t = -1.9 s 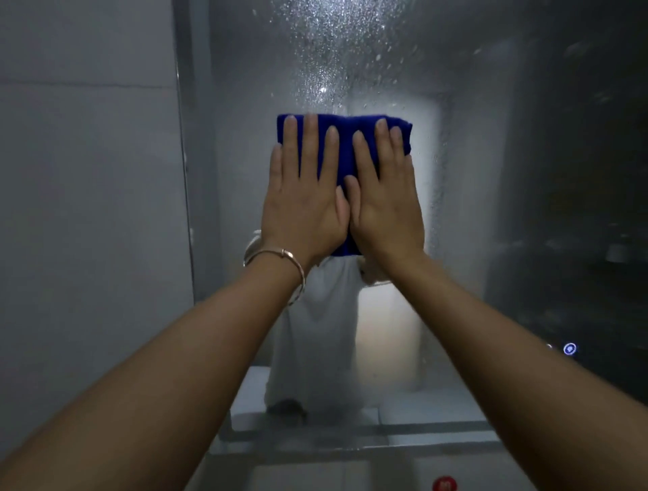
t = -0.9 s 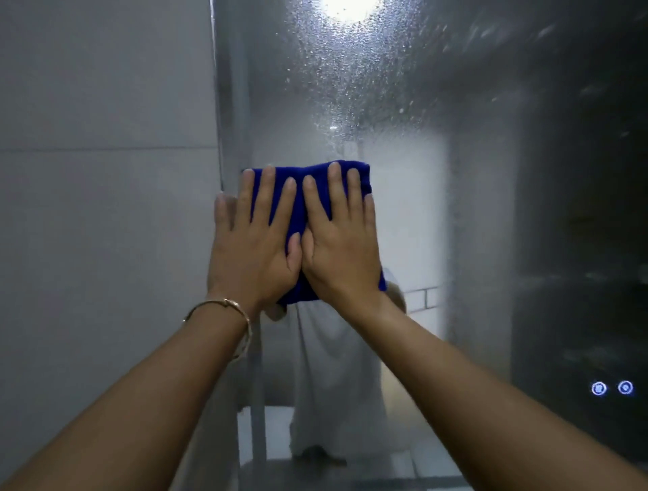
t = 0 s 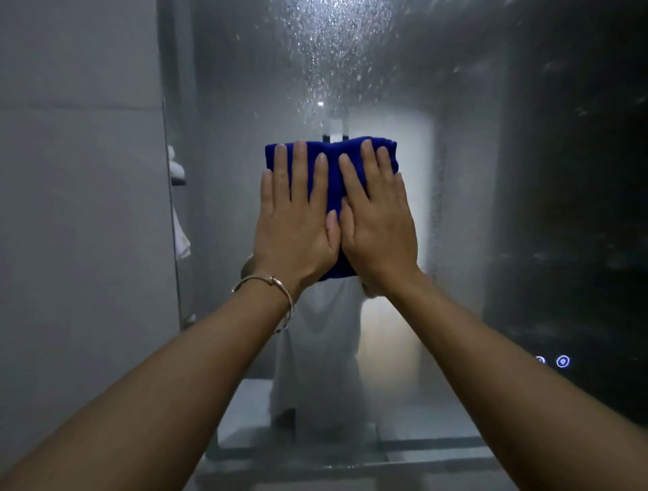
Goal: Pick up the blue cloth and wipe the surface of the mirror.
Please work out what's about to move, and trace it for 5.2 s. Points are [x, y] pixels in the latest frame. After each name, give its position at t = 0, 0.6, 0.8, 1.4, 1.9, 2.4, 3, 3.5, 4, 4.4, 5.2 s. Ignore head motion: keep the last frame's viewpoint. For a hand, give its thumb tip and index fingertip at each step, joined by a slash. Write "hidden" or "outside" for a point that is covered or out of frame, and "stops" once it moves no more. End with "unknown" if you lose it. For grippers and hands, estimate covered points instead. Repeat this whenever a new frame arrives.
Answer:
blue cloth: [333, 207] [329, 335] [312, 381] [291, 442] [289, 439] [297, 438] [564, 426] outside outside outside outside
left hand: [330, 207]/[313, 151] [322, 341]/[311, 294] [304, 387]/[294, 343] [286, 468]/[276, 411] [291, 467]/[270, 416] [290, 451]/[284, 420] [549, 447]/[555, 410] outside outside outside outside/[599, 383]
right hand: [346, 196]/[350, 151] [333, 330]/[344, 290] [315, 379]/[325, 337] [290, 457]/[300, 405] [278, 475]/[297, 411] [329, 463]/[309, 423] [583, 452]/[592, 415] outside outside outside [646, 429]/outside

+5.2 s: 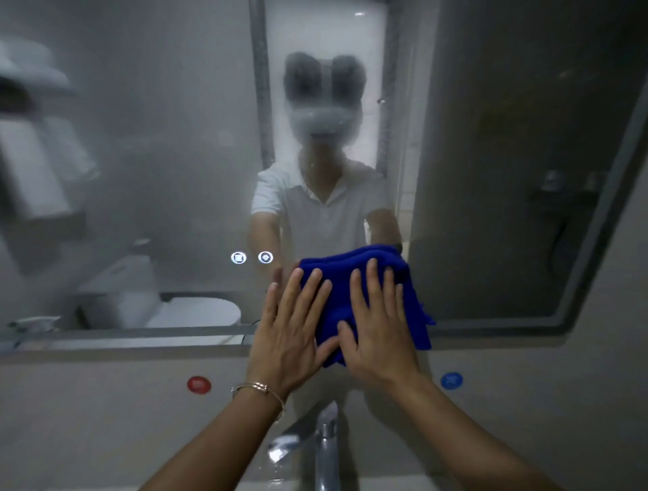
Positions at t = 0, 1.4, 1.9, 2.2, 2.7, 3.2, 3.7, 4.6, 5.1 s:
blue cloth: [356, 302] [91, 204] outside outside outside [156, 76] [27, 74] [233, 105] [120, 231]
left hand: [340, 328]/[320, 280] [96, 214]/[51, 167] outside outside outside [131, 65]/[118, 4] outside [209, 92]/[202, 32] [110, 233]/[94, 185]
right hand: [340, 319]/[359, 264] [97, 202]/[108, 167] outside outside outside [147, 65]/outside [6, 50]/outside [230, 91]/[251, 35] [120, 226]/[129, 183]

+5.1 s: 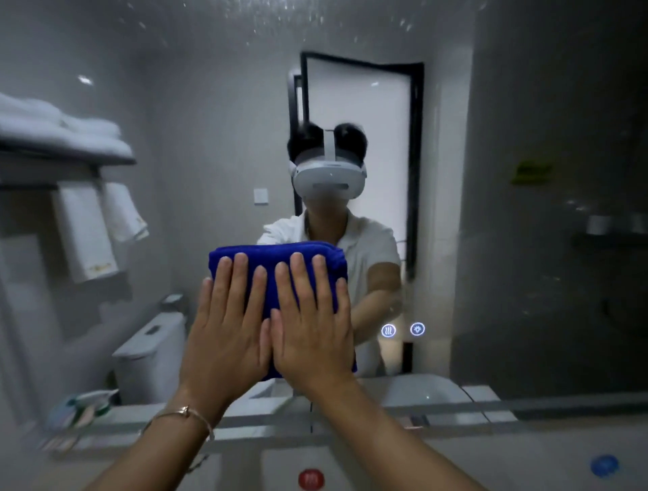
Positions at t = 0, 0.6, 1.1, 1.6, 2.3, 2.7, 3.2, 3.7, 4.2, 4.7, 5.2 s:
blue cloth: [279, 309] [323, 243] [402, 345] [405, 405] [508, 240] [509, 287] [510, 165] [479, 181] [425, 158] outside [510, 154]
left hand: [266, 311]/[256, 261] [321, 243]/[294, 194] [394, 350]/[381, 306] [394, 418]/[386, 375] [506, 238]/[484, 190] [501, 293]/[490, 243] [499, 164]/[489, 104] [459, 179]/[455, 119] [426, 153]/[402, 92] outside/[647, 77] [515, 154]/[498, 91]
right hand: [279, 302]/[289, 257] [330, 237]/[327, 189] [402, 343]/[412, 302] [403, 407]/[412, 369] [508, 226]/[519, 175] [505, 282]/[530, 234] [513, 149]/[526, 94] [471, 164]/[486, 111] [437, 139]/[429, 92] outside [524, 146]/[516, 97]

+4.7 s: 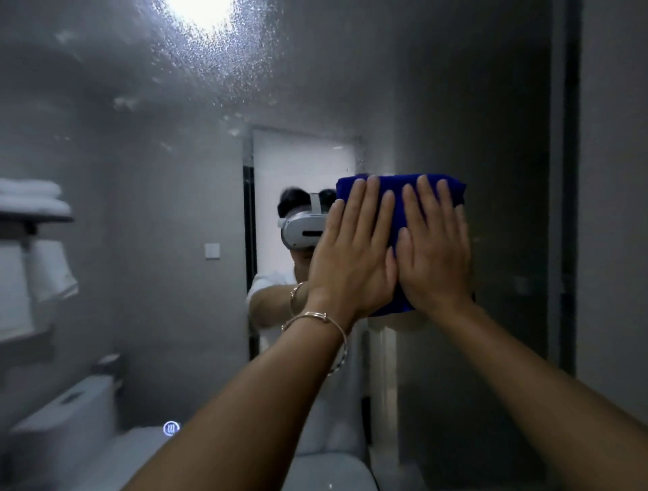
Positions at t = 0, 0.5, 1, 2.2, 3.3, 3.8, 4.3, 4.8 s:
blue cloth: [399, 243] [269, 253] [515, 241] [377, 413] outside [519, 453] [535, 456] outside
left hand: [390, 242]/[382, 191] [269, 254]/[247, 201] [523, 239]/[505, 188] [352, 427]/[341, 372] outside/[273, 486] [510, 477]/[486, 424] [506, 478]/[501, 423] outside/[233, 487]
right hand: [405, 226]/[415, 185] [277, 247]/[279, 203] [524, 232]/[531, 190] [365, 409]/[375, 360] outside/[294, 467] [515, 462]/[520, 417] [513, 461]/[529, 410] outside/[264, 457]

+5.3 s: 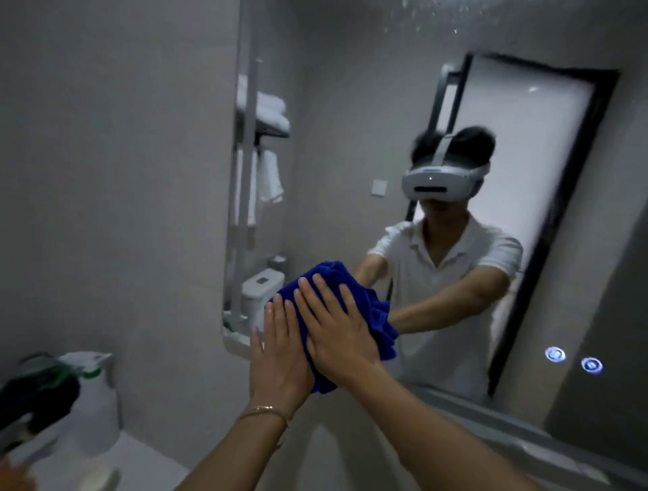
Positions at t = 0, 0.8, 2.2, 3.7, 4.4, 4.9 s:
blue cloth: [326, 322] [457, 158] [287, 125] [283, 86] outside [363, 120]
left hand: [306, 339]/[281, 298] [447, 143]/[425, 105] [264, 113]/[263, 72] [266, 82]/[261, 34] outside [354, 118]/[353, 69]
right hand: [311, 326]/[305, 289] [452, 158]/[459, 104] [282, 118]/[291, 79] [280, 80]/[292, 41] outside [369, 116]/[382, 72]

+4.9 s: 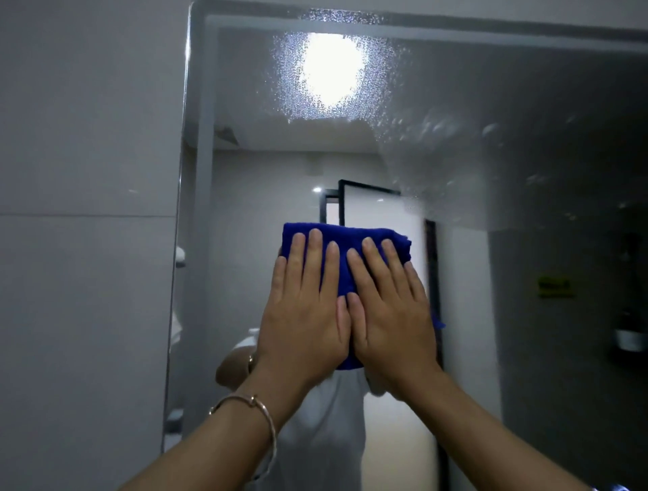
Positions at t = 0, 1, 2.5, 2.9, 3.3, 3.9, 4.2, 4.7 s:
blue cloth: [348, 294] [378, 188] [519, 212] [520, 225] [534, 234] [641, 220] outside [625, 206]
left hand: [340, 293]/[326, 244] [379, 183]/[362, 137] [523, 209]/[500, 165] [525, 221]/[504, 179] [540, 233]/[520, 188] outside/[635, 176] outside [634, 203]/[606, 157]
right hand: [354, 289]/[358, 246] [387, 180]/[387, 142] [533, 203]/[523, 166] [537, 218]/[531, 182] [548, 235]/[543, 198] outside/[647, 185] outside [635, 200]/[624, 164]

